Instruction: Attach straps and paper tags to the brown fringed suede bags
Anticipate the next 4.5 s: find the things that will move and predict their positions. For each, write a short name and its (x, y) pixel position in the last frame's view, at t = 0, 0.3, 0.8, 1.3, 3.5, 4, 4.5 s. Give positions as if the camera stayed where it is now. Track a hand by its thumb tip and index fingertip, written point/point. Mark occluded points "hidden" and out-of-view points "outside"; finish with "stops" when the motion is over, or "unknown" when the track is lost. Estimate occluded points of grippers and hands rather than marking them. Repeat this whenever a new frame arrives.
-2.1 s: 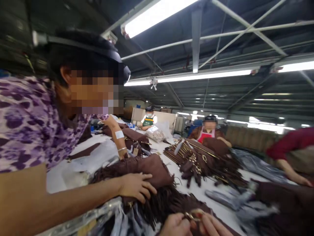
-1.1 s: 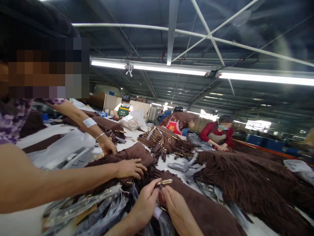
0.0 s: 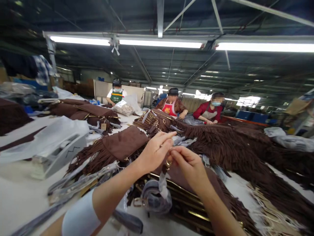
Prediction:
coiled plastic-wrapped strap with gold clasp: (157, 194) (215, 199) (229, 206) (212, 177) hidden hidden hidden
brown fringed suede bag: (189, 180) (183, 174) (195, 174) (186, 162) (186, 166) (189, 167) (189, 161)
left hand: (170, 142)/(178, 140) (165, 179)/(167, 174) (170, 155)/(175, 159) (167, 154)/(181, 150) (197, 183)/(199, 186) (199, 182)/(205, 184) (192, 176)/(196, 177)
right hand: (173, 152)/(170, 157) (239, 151)/(233, 150) (255, 134)/(250, 138) (232, 122)/(228, 124) (178, 156)/(178, 155) (184, 159)/(180, 160) (195, 162)/(188, 160)

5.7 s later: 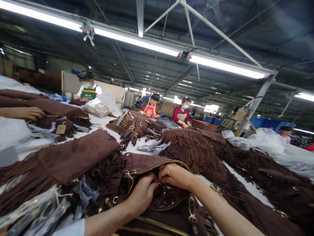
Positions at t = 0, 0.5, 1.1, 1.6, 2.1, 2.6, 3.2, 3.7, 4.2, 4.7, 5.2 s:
coiled plastic-wrapped strap with gold clasp: (161, 195) (161, 193) (162, 196) (166, 198) (164, 194) (163, 189) (165, 195) (166, 197) (167, 206) stops
left hand: (157, 184)/(160, 189) (157, 186)/(157, 178) (158, 189)/(159, 185) (158, 194)/(161, 187) (165, 191)/(168, 198) (163, 171)/(157, 173) (164, 185)/(163, 186) (162, 179)/(162, 181) (163, 188)/(165, 186) (161, 189)/(164, 187) (160, 193)/(166, 195)
right hand: (163, 180)/(159, 187) (164, 180)/(159, 184) (163, 180)/(154, 179) (165, 184)/(158, 182) (167, 186)/(155, 184) (172, 176)/(169, 168) (168, 182)/(166, 180) (173, 183)/(168, 186) (168, 191)/(165, 196) (167, 191)/(164, 196) (168, 194)/(164, 203)

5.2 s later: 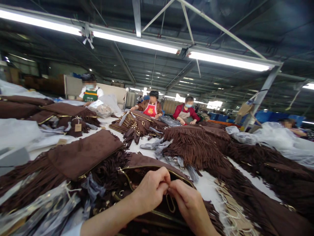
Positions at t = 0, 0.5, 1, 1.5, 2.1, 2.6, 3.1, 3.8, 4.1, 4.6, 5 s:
coiled plastic-wrapped strap with gold clasp: (170, 199) (163, 189) hidden hidden hidden hidden hidden hidden hidden hidden hidden
brown fringed suede bag: (155, 175) (161, 179) (157, 177) (148, 179) (154, 180) (147, 172) (149, 173) (149, 176) (146, 173) (141, 168) (139, 168)
left hand: (163, 187)/(168, 189) (140, 170)/(144, 161) (131, 176)/(133, 177) (106, 189)/(126, 178) (110, 187)/(121, 181) (101, 169)/(109, 170) (156, 192)/(173, 184) (156, 201)/(174, 212) (152, 195)/(167, 204) (153, 199)/(171, 211) (156, 202)/(172, 214)
right hand: (170, 188)/(167, 196) (177, 214)/(164, 202) (156, 186)/(148, 179) (154, 198)/(145, 200) (113, 191)/(114, 174) (180, 183)/(179, 187) (198, 206)/(202, 222) outside outside (247, 226)/(234, 216) (243, 223)/(243, 226)

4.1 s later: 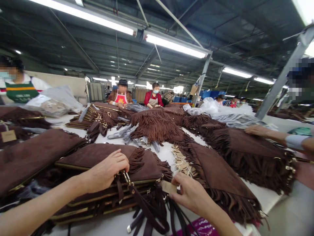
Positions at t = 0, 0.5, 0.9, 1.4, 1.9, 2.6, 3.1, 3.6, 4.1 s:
brown fringed suede bag: (105, 159) (100, 156) (97, 157) (96, 159) (96, 159) (96, 159) (106, 159) (104, 157) (102, 157)
brown paper tag with white string: hidden hidden hidden (184, 164) (153, 188) (140, 186) (148, 202) (145, 201) (148, 193)
left hand: (112, 174)/(125, 176) (112, 177)/(128, 180) (115, 178)/(130, 181) (134, 159)/(146, 154) (143, 151)/(136, 156) (133, 157)/(128, 159) (117, 184)/(125, 177) (121, 168)/(126, 168) (118, 168)/(125, 168)
right hand: (174, 192)/(173, 187) (185, 167)/(179, 164) (183, 166)/(183, 168) (174, 141)/(177, 145) (137, 152)/(142, 157) (132, 156)/(133, 160) (135, 175)/(137, 180) (136, 167)/(137, 172) (129, 166)/(129, 171)

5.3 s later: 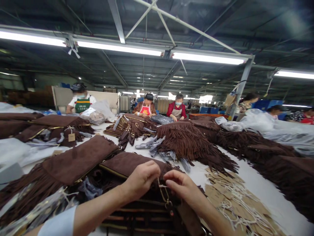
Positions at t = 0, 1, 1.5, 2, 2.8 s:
brown paper tag with white string: (188, 216) (178, 206) (180, 209) (178, 174) hidden
left hand: (159, 173)/(158, 182) (159, 173)/(161, 179) (158, 174)/(158, 179) (157, 167)/(155, 168) (158, 176)/(164, 174)
right hand: (164, 180)/(163, 181) (160, 177)/(162, 184) (161, 175)/(164, 183) (180, 174)/(169, 169) (167, 181)/(165, 185)

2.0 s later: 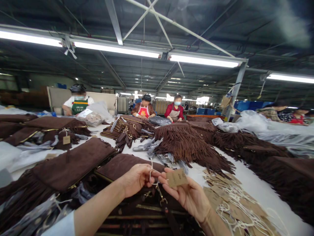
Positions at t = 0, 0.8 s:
left hand: (156, 171)/(153, 173) (157, 181)/(162, 179)
right hand: (179, 179)/(168, 173) (165, 186)/(163, 190)

